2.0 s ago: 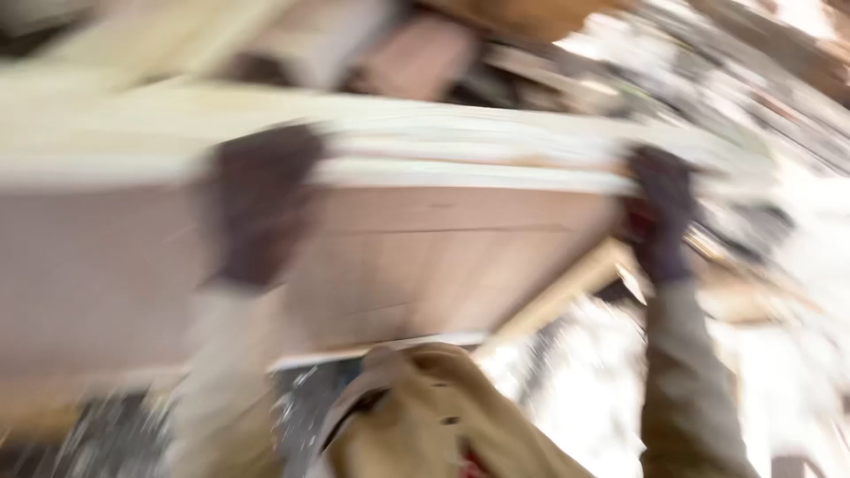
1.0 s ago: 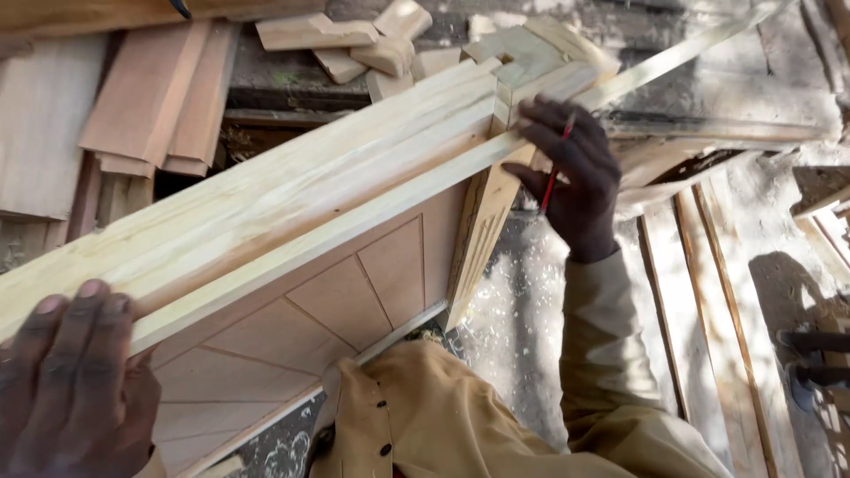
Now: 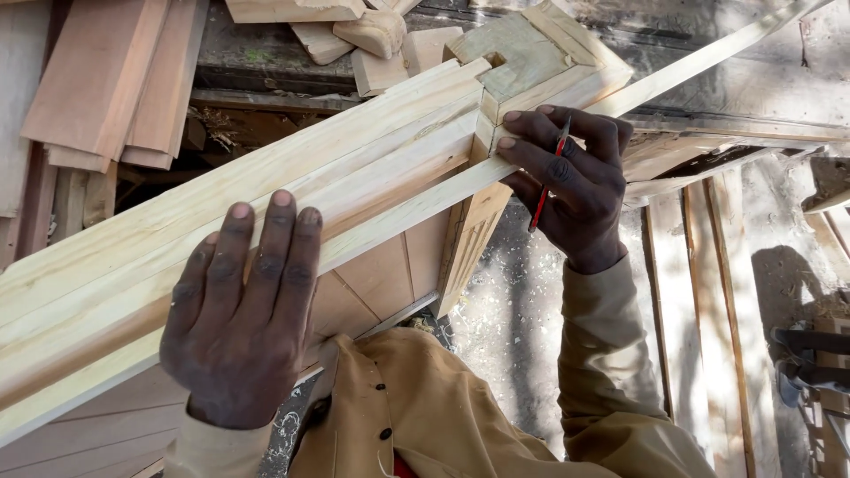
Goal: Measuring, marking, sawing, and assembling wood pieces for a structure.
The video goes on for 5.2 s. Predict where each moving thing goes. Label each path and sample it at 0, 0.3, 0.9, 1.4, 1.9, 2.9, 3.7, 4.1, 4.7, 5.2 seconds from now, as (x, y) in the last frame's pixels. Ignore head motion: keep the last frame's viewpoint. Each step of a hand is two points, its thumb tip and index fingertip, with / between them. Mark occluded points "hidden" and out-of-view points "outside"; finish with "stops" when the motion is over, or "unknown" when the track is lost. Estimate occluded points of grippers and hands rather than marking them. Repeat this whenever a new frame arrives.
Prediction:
long thin pale wood strip: (352, 243) (365, 238) (421, 242) (462, 294) (468, 326) (466, 327) (401, 361) outside outside outside
red pencil: (550, 177) (560, 173) (619, 199) (836, 328) (823, 392) (791, 349) outside hidden hidden hidden
left hand: (316, 247)/(311, 208) (311, 255)/(315, 214) (319, 262)/(331, 226) (341, 318)/(345, 259) (332, 333)/(343, 274) (336, 333)/(333, 280) (289, 386)/(261, 341) outside outside outside
right hand: (491, 177)/(503, 140) (499, 179)/(513, 141) (541, 215)/(562, 170) (767, 306)/(743, 271) (787, 372)/(780, 332) (755, 348)/(709, 317) (703, 290)/(675, 283) (604, 184)/(588, 190) unknown

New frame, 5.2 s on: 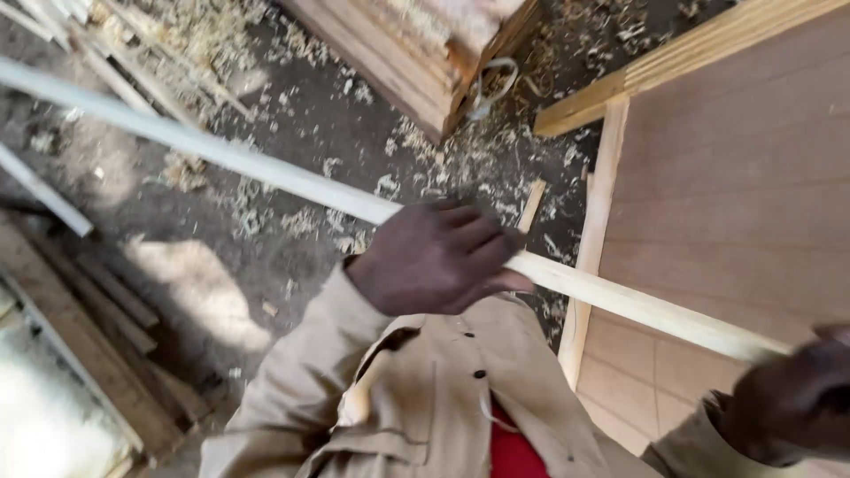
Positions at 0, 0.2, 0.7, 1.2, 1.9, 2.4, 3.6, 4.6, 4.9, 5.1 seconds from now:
long thin pale wood strip: (359, 204) (418, 194) (279, 52) (260, 36) (226, 33) (215, 18) outside outside outside outside
red pencil: hidden (755, 199) (479, 84) (395, 91) (341, 55) (340, 73) (341, 71) (251, 60) (282, 69) (275, 64)
yellow and black try square: hidden hidden outside outside outside outside outside outside outside (260, 18)
left hand: (526, 289)/(508, 244) (446, 233)/(427, 197) (271, 61)/(250, 40) outside outside outside (235, 77)/(236, 32) (227, 74)/(241, 34) (240, 77)/(250, 32) (241, 88)/(258, 22)
right hand: outside/(814, 334) (736, 181)/(728, 201) (455, 108)/(458, 71) (362, 136)/(368, 98) (311, 91)/(317, 64) (312, 78)/(319, 59) (310, 71)/(324, 57) (248, 69)/(260, 48) (254, 65)/(270, 69) (271, 88)/(280, 101)

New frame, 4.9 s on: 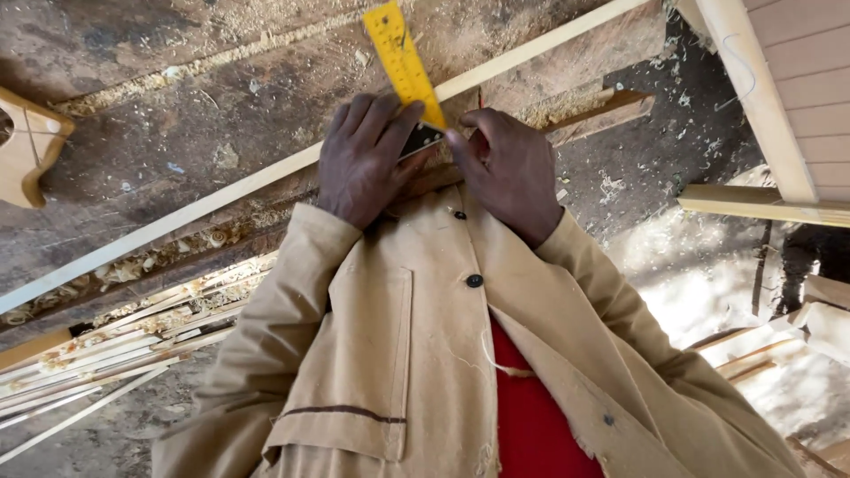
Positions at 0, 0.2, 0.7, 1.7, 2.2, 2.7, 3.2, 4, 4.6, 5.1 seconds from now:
long thin pale wood strip: (299, 161) (297, 162) (295, 169) (303, 169) (300, 166) (304, 169) (300, 170) (295, 172) (287, 179) (298, 165)
red pencil: (479, 106) (468, 108) (440, 112) (503, 124) (494, 122) (524, 137) (484, 121) (448, 35) (486, 110) (476, 86)
yellow and black try square: (412, 82) (449, 82) (432, 85) (437, 89) (434, 86) (437, 87) (430, 90) (424, 90) (442, 108) (431, 92)
left hand: (427, 147)/(414, 104) (443, 154)/(425, 88) (427, 152)/(406, 102) (420, 142)/(416, 119) (420, 140)/(415, 119) (421, 141)/(416, 119) (419, 143)/(414, 121) (415, 144)/(408, 122) (410, 127)/(371, 69) (386, 118)/(377, 78)
right hand: (459, 125)/(460, 116) (453, 130)/(464, 133) (428, 155)/(436, 131) (502, 122)/(502, 98) (462, 164)/(481, 127) (502, 135)/(503, 120) (484, 119)/(477, 110) (480, 59)/(447, 39) (447, 162)/(467, 125) (491, 125)/(478, 101)

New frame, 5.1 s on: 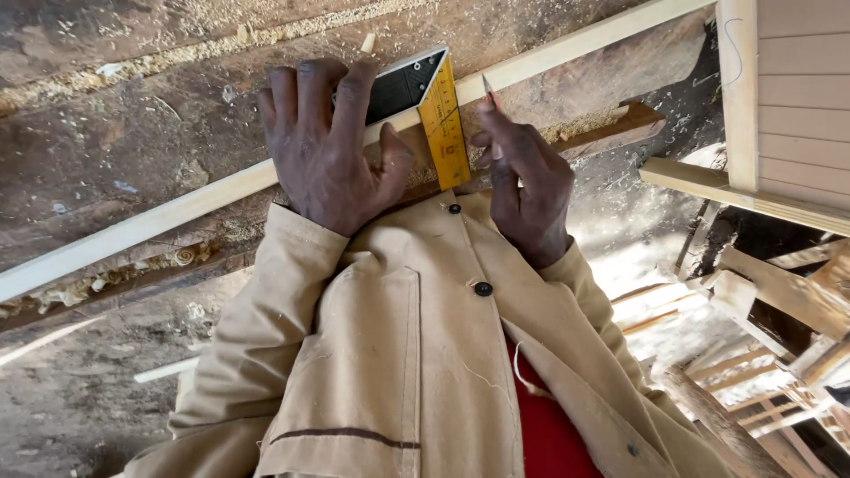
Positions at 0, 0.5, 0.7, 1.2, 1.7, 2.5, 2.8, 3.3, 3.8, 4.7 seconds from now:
long thin pale wood strip: (259, 177) (259, 163) (262, 163) (265, 156) (264, 161) (232, 183) (171, 235) (71, 229) outside (189, 206)
red pencil: (491, 101) (511, 127) (495, 119) (475, 102) (467, 99) (505, 123) (482, 134) outside outside outside
yellow and black try square: (436, 104) (440, 148) (442, 158) (443, 153) (438, 118) (417, 62) (441, 56) outside outside outside
hand saw with wooden handle: outside outside outside outside outside outside outside outside hidden (651, 264)
left hand: (372, 119)/(365, 71) (399, 102)/(362, 75) (411, 106)/(362, 79) (413, 102)/(376, 62) (414, 94)/(381, 48) (399, 98)/(360, 55) (362, 180)/(261, 124) (273, 177)/(288, 162) (282, 135)/(274, 99) (395, 114)/(405, 52)
right hand: (498, 139)/(486, 110) (503, 133)/(504, 103) (501, 136)/(496, 109) (490, 131)/(484, 103) (484, 133)/(477, 98) (491, 150)/(482, 133) (451, 171)/(464, 121) outside outside (590, 366)/(605, 320)

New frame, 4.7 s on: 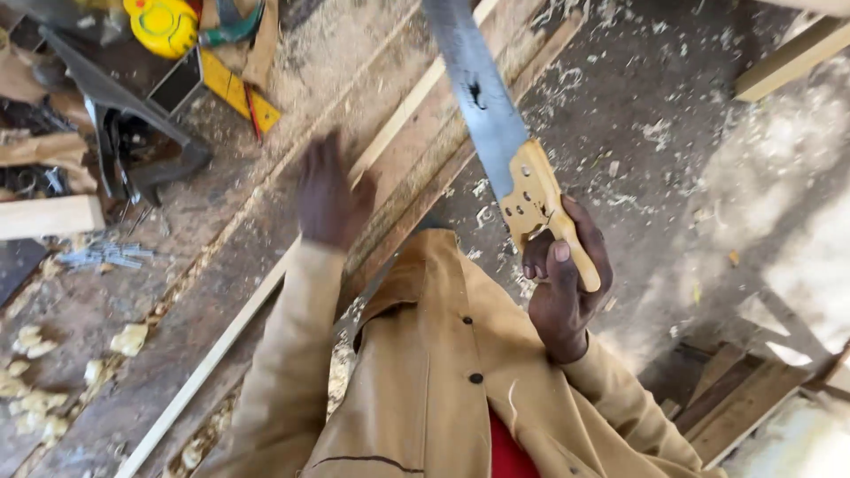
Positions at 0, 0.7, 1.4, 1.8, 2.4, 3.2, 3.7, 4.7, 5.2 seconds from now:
long thin pale wood strip: (272, 281) outside (483, 46) hidden hidden hidden hidden (446, 34) (452, 19)
hand saw with wooden handle: (494, 133) (504, 155) (513, 145) (501, 175) (502, 141) (501, 86) (493, 86) (479, 115) (480, 66)
left hand: (366, 172)/(343, 136) (440, 55)/(460, 11) (453, 30)/(474, 21) unknown
right hand: (563, 250)/(559, 205) (553, 274)/(551, 237) (556, 253)/(544, 222) (537, 278)/(530, 248) (542, 235)/(535, 208) (530, 168)/(519, 147) (513, 163)/(511, 148) (501, 209)/(503, 183) (505, 166)/(504, 141)

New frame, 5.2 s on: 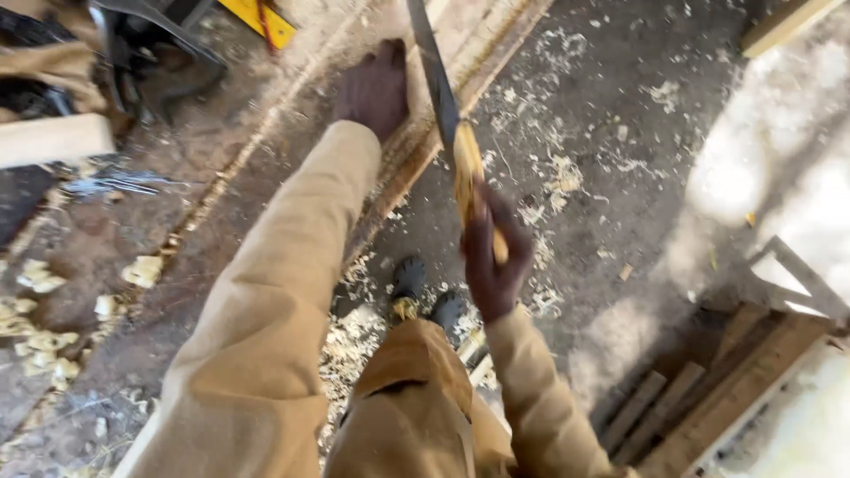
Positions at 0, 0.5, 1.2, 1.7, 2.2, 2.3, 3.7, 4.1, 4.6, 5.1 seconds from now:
long thin pale wood strip: (413, 66) (427, 53) (181, 401) (189, 439) (425, 64) (207, 446) (184, 399) (222, 338) (220, 287) (228, 329)
hand saw with wooden handle: (448, 113) (455, 97) (463, 172) (448, 109) (452, 92) (469, 149) (492, 142) (511, 207) (481, 143) (446, 193)
left hand: (394, 91)/(401, 54) (406, 86)/(410, 52) (405, 94)/(405, 66) (400, 103)/(402, 68) (403, 108)/(406, 65) (408, 107)/(408, 68) (429, 80)/(433, 51) (438, 75)/(439, 56) (417, 55)/(417, 37) (324, 186)/(315, 170)
right hand: (486, 220)/(482, 194) (486, 182)/(481, 155) (508, 299)/(502, 274) (487, 212)/(481, 184) (497, 190)/(491, 165) (518, 264)/(514, 241) (532, 246)/(528, 221) (547, 300)/(541, 276) (514, 251)/(509, 225) (499, 297)/(494, 271)

